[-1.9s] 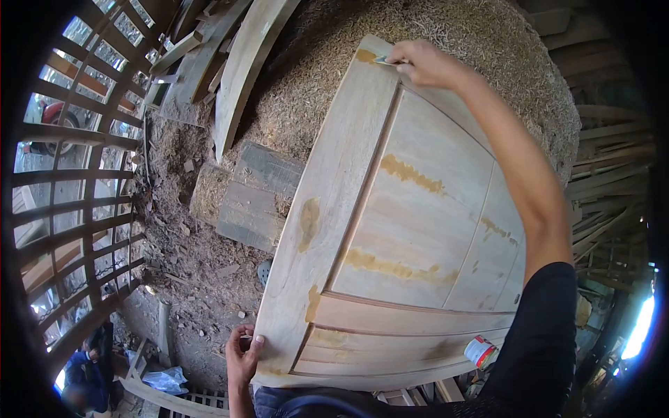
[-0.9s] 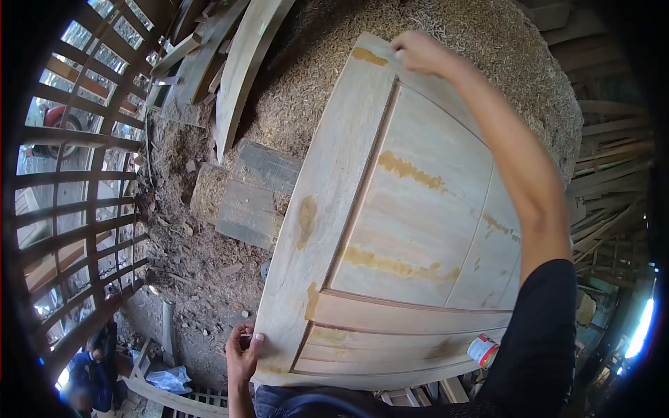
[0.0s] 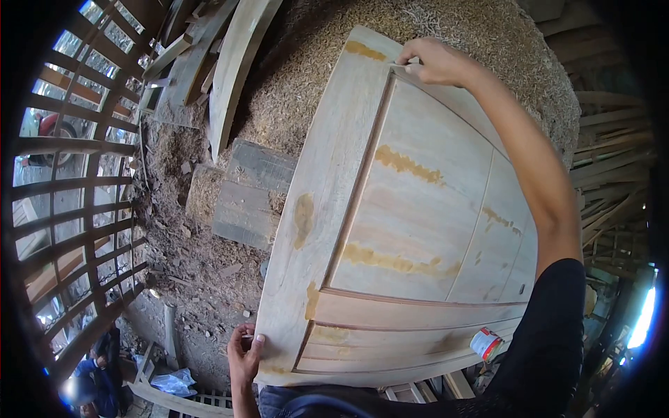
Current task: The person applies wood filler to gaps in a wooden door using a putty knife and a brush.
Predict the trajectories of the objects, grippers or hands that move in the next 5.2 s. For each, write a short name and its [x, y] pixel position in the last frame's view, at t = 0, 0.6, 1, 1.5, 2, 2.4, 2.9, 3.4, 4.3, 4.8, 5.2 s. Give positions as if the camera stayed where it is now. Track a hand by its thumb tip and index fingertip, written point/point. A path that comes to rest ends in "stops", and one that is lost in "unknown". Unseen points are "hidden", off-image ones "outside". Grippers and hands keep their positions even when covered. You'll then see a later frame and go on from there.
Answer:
putty knife with wooden handle: [408, 67] [398, 77] [423, 59] [394, 71] [405, 51] [383, 45] [397, 70] [367, 99] [417, 400] [460, 397] [484, 400]
left hand: [260, 336]/[254, 330] [262, 337]/[256, 331] [261, 337]/[256, 331] [263, 337]/[257, 332] [262, 337]/[256, 331] [261, 337]/[256, 331] [262, 337]/[256, 331] [263, 338]/[258, 331] [272, 351]/[258, 335] [361, 373]/[342, 360] [489, 376]/[515, 359]
right hand: [422, 74]/[411, 71] [412, 77]/[399, 73] [422, 65]/[411, 62] [390, 74]/[384, 66] [416, 61]/[408, 58] [391, 51]/[382, 45] [402, 72]/[394, 72] [378, 114]/[364, 109] [419, 400]/[414, 386] [464, 399]/[459, 389] [487, 400]/[486, 393]

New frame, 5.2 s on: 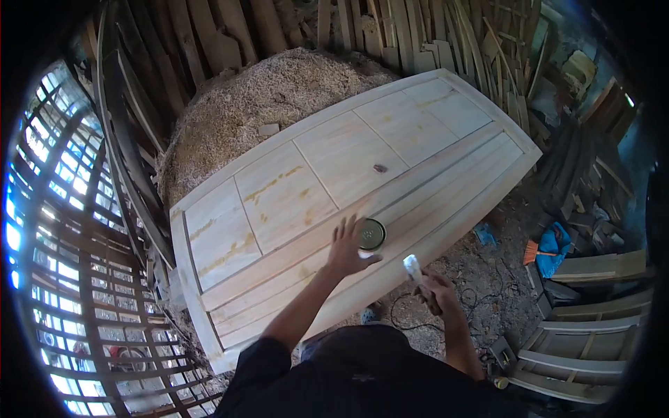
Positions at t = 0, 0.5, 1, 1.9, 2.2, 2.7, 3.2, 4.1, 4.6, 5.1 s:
putty knife with wooden handle: [421, 282] [431, 271] [373, 231] [376, 227] [386, 232] [380, 236] [425, 255] [389, 265] [329, 271] [314, 274]
round metal can lid: [369, 234] [370, 221] [301, 324] [290, 345] [291, 338] [320, 292] [372, 226] [366, 233] stops
left hand: [378, 258]/[362, 217] [376, 247]/[374, 209] [293, 314]/[291, 307] [277, 341]/[278, 332] [280, 333]/[280, 325] [339, 295]/[310, 279] [385, 244]/[366, 214] [363, 262]/[340, 229] [242, 351]/[254, 353] [243, 375]/[254, 374]
right hand: [423, 280]/[412, 275] [434, 267]/[426, 263] [382, 226]/[378, 228] [380, 224]/[383, 227] [390, 235]/[386, 235] [393, 238]/[380, 233] [423, 253]/[424, 242] [389, 259]/[387, 245] [326, 274]/[323, 269] [315, 276]/[311, 271]

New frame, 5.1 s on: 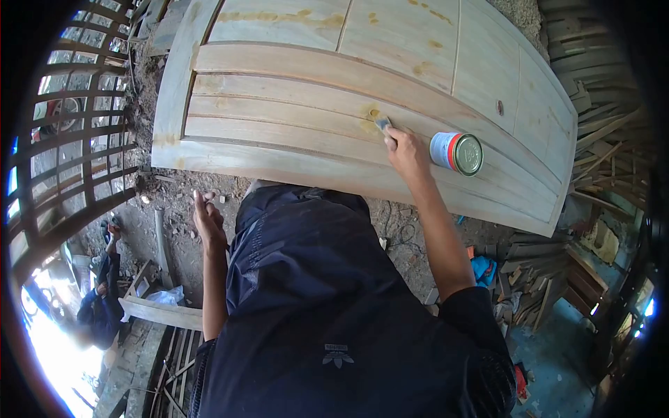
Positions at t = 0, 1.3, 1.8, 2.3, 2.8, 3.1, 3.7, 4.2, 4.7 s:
putty knife with wooden handle: [388, 132] [393, 120] [401, 135] [337, 161] [213, 125] [188, 130] [153, 122] [140, 120] [163, 139]
left hand: [194, 194]/[210, 197] [205, 187]/[218, 187] [207, 192]/[216, 192] [209, 207]/[216, 205] [156, 175]/[161, 175] [148, 152]/[154, 146] [151, 132]/[165, 119] [150, 127]/[157, 115] [160, 133]/[164, 131]
right hand: [388, 136]/[387, 125] [404, 124]/[399, 123] [412, 137]/[403, 132] [334, 167]/[323, 154] [212, 119]/[210, 121] [189, 124]/[187, 130] [144, 118]/[157, 101] [127, 125]/[128, 109] [174, 84]/[177, 78]

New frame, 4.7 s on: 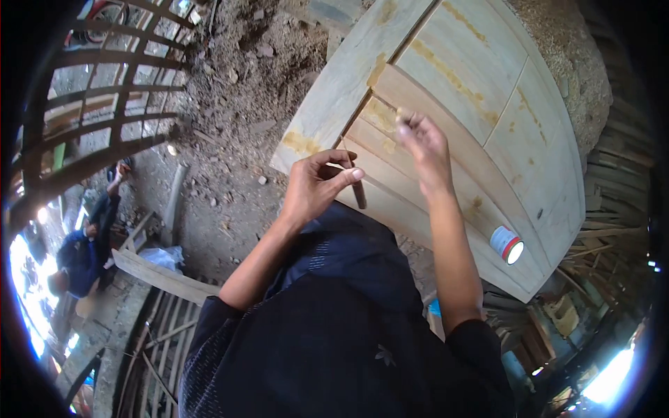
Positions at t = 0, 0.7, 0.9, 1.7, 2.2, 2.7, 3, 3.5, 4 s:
putty knife with wooden handle: [354, 178] [326, 182] [320, 180] [312, 179] [312, 175] [310, 174] [297, 174] [264, 175] [319, 184]
left hand: [358, 172]/[350, 164] [328, 177]/[322, 171] [323, 176]/[317, 172] [314, 176]/[308, 166] [315, 172]/[308, 168] [312, 169]/[306, 164] [292, 166]/[289, 159] [240, 164]/[247, 159] [312, 183]/[314, 169]
right hand: [399, 128]/[397, 118] [386, 106]/[375, 91] [387, 108]/[374, 92] [397, 115]/[384, 99] [395, 107]/[374, 91] [393, 108]/[373, 91] [398, 106]/[377, 91] [371, 172]/[353, 154] [355, 199]/[349, 175]

